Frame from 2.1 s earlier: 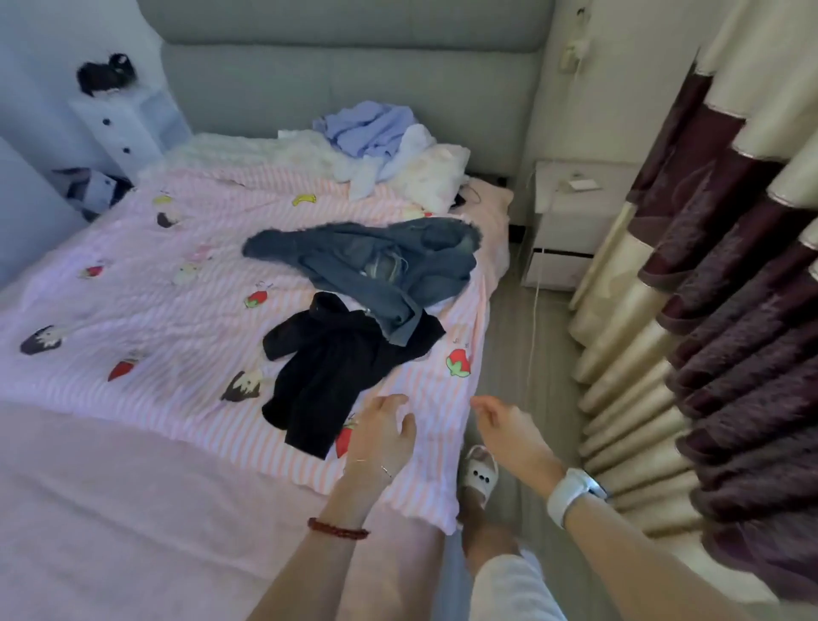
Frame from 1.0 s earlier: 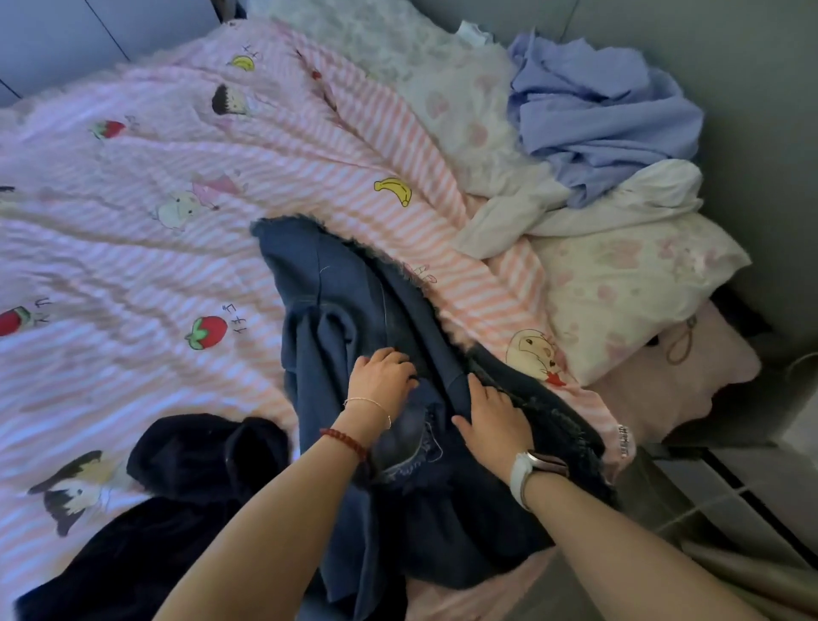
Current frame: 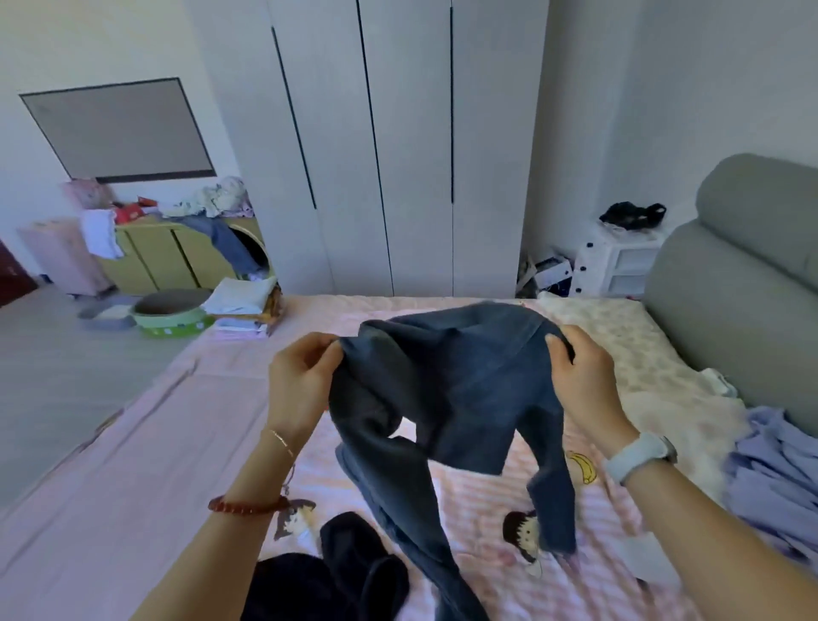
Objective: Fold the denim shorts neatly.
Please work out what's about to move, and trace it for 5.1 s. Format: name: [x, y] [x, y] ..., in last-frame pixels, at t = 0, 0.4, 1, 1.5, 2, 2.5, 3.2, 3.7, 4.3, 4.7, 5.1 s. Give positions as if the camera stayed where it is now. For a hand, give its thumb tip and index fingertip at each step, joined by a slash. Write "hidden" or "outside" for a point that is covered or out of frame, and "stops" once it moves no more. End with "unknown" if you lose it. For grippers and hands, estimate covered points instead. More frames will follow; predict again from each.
blue frayed denim jacket: [450, 391] [386, 536] [361, 567] [372, 555] [386, 540] [346, 492] [261, 329] [61, 391] outside outside [59, 524]
left hand: [335, 346]/[347, 351] [283, 393]/[282, 385] [337, 536]/[347, 515] [343, 513]/[343, 512] [346, 522]/[343, 499] [324, 419]/[325, 418] [49, 109]/[57, 149] outside outside outside/[4, 453] [81, 593]/[54, 573]
right hand: [548, 335]/[545, 347] [459, 400]/[460, 384] [364, 597]/[382, 547] [399, 566]/[400, 555] [426, 484]/[426, 482] [398, 459]/[407, 424] [294, 157]/[242, 155] [48, 252]/[46, 288] outside [79, 426]/[90, 413] [102, 558]/[119, 554]

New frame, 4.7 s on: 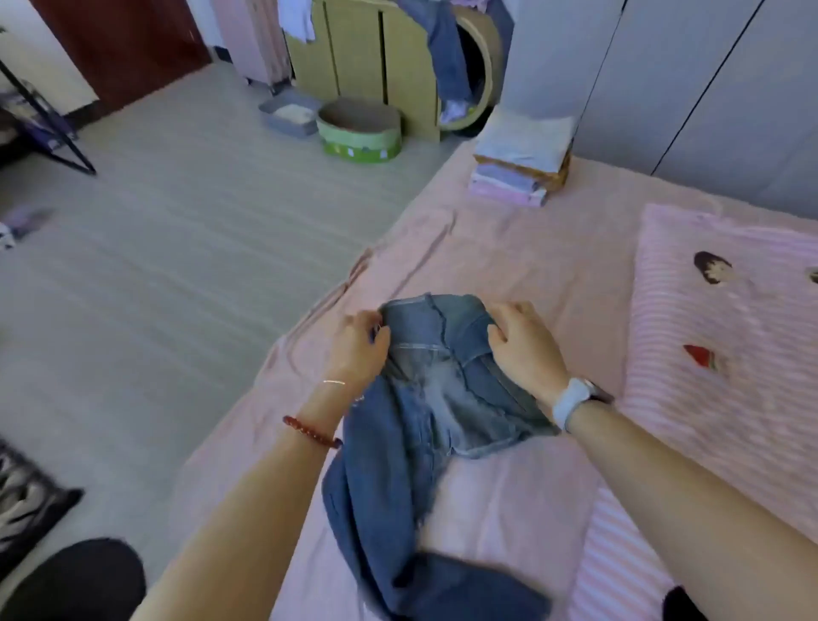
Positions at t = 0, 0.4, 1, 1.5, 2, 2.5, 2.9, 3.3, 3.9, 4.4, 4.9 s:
blue frayed denim jacket: [422, 416] [421, 427] [413, 420] [405, 409] [411, 416] [415, 416] [423, 431] [432, 430] [416, 419] [425, 420] [462, 404]
left hand: [382, 328]/[375, 319] [415, 487]/[377, 446] [394, 483]/[377, 471] [275, 454]/[265, 448] [385, 493]/[377, 492] [348, 461]/[342, 471] [397, 517]/[362, 492] [430, 402]/[418, 377] [377, 368]/[367, 339] [415, 396]/[406, 385] [450, 332]/[462, 349]
right hand: [491, 324]/[489, 302] [436, 459]/[442, 454] [415, 453]/[418, 458] [461, 385]/[461, 374] [494, 438]/[491, 445] [526, 392]/[522, 397] [532, 454]/[528, 454] [498, 412]/[499, 392] [422, 467]/[428, 431] [515, 404]/[521, 364] [514, 399]/[511, 399]

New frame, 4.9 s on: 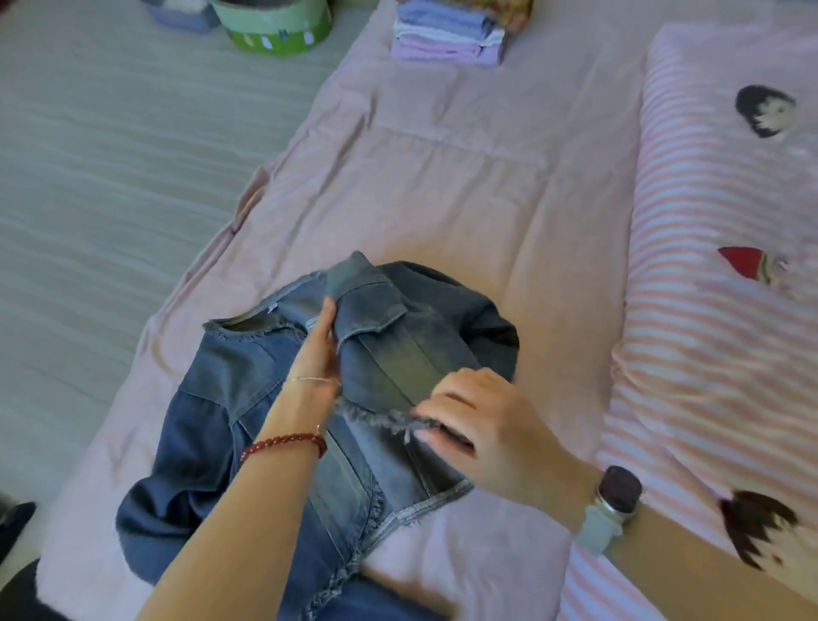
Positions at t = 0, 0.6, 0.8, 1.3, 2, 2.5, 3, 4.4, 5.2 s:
blue frayed denim jacket: [351, 416] [314, 445] [316, 413] [349, 390] [368, 347] [370, 347] [345, 371] [318, 413] [282, 470]
left hand: [335, 295]/[371, 311] [372, 383]/[360, 329] [374, 398]/[372, 382] [440, 320]/[424, 260] [482, 343]/[482, 279] [496, 313]/[490, 303] [290, 269]/[323, 292] [232, 483]/[212, 459] outside
right hand: [420, 411]/[421, 405] [444, 427]/[438, 425] [509, 422]/[503, 450] [510, 348]/[513, 340] [632, 294]/[641, 271] [698, 233]/[705, 233] [485, 364]/[465, 323] [286, 538]/[281, 499] outside

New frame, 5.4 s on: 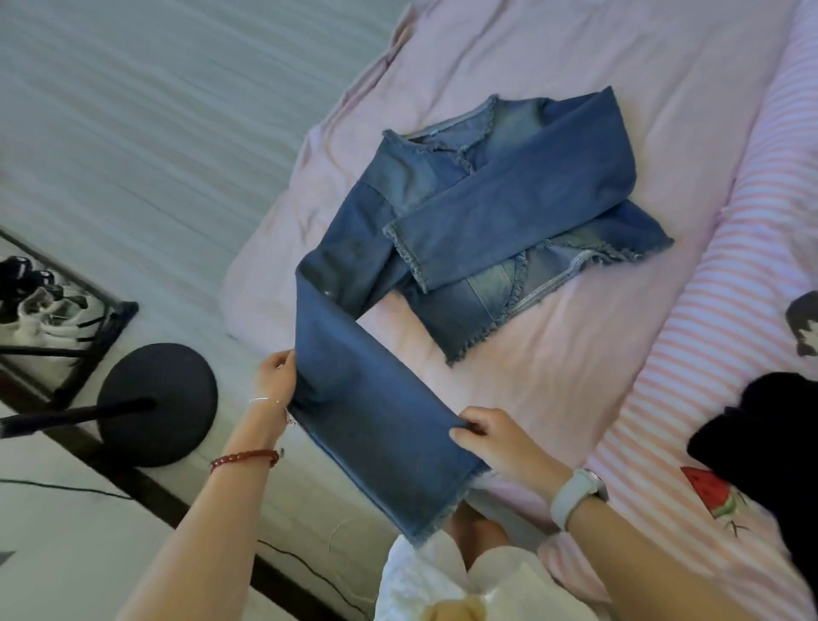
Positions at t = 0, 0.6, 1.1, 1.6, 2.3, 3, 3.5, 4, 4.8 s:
blue frayed denim jacket: [467, 243] [478, 215] [481, 193] [496, 195] [488, 204] [485, 219] [480, 215] [476, 218] [441, 216]
left hand: [299, 354]/[311, 357] [364, 289]/[348, 267] [422, 221]/[416, 197] [407, 193]/[403, 201] [380, 202]/[376, 180] [453, 257]/[451, 232] [498, 214]/[499, 188] [509, 237]/[513, 219] [343, 174]/[370, 193]
right hand: [449, 431]/[468, 442] [544, 220]/[533, 215] [657, 55]/[698, 7] [419, 279]/[416, 286] [474, 280]/[480, 278] [546, 194]/[560, 169] [604, 141]/[608, 142] [585, 155]/[602, 148] [406, 274]/[395, 248]

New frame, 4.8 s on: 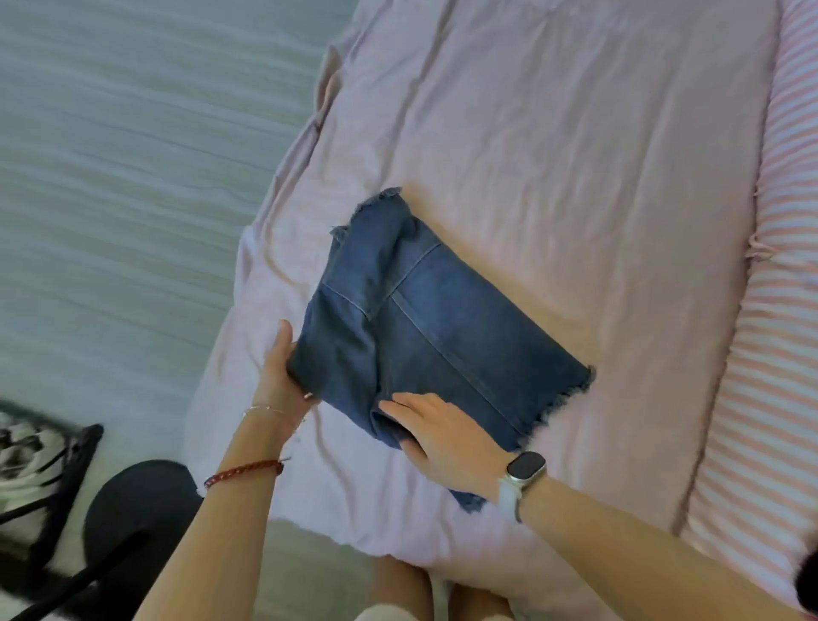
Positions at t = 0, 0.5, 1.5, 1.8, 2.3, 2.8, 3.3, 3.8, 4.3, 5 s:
blue frayed denim jacket: [428, 339] [425, 336] [412, 329] [414, 342] [419, 345] [412, 342] [413, 339] [419, 338] stops
left hand: [293, 318]/[333, 328] [285, 350]/[288, 351] [342, 405]/[326, 413] [403, 430]/[371, 430] [394, 471]/[392, 461] [322, 379]/[323, 388] [358, 409]/[348, 407] [397, 409]/[393, 371] [404, 432]/[389, 381] [450, 412]/[450, 373]
right hand: [402, 429]/[380, 392] [412, 401]/[402, 362] [433, 460]/[425, 426] [441, 438]/[432, 414] [470, 480]/[457, 458] [501, 508]/[475, 453] [499, 480]/[472, 445] [462, 450]/[452, 414] [493, 421]/[478, 385] [560, 380]/[565, 380]

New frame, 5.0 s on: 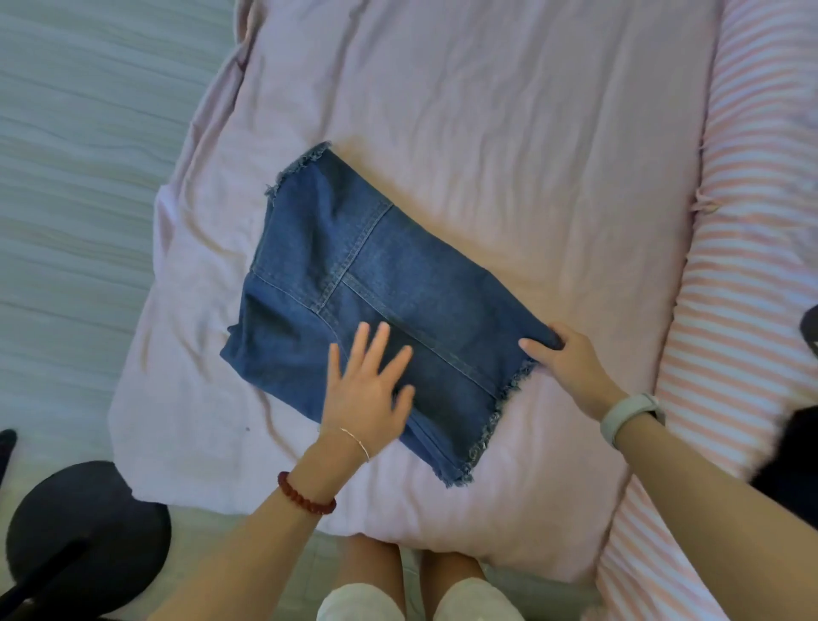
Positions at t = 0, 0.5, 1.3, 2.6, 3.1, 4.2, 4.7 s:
blue frayed denim jacket: [377, 307] [377, 310] [318, 298] [315, 269] [313, 275] [335, 299] [146, 432]
left hand: [411, 383]/[409, 342] [522, 441]/[448, 360] [296, 358]/[295, 340] [307, 303]/[277, 269] [286, 275]/[250, 241] [242, 320]/[208, 308] outside
right hand: [521, 341]/[526, 341] [516, 302]/[520, 299] [412, 208]/[410, 216] [310, 250]/[293, 218] [306, 205]/[292, 177] [409, 237]/[405, 234] [273, 334]/[284, 316]

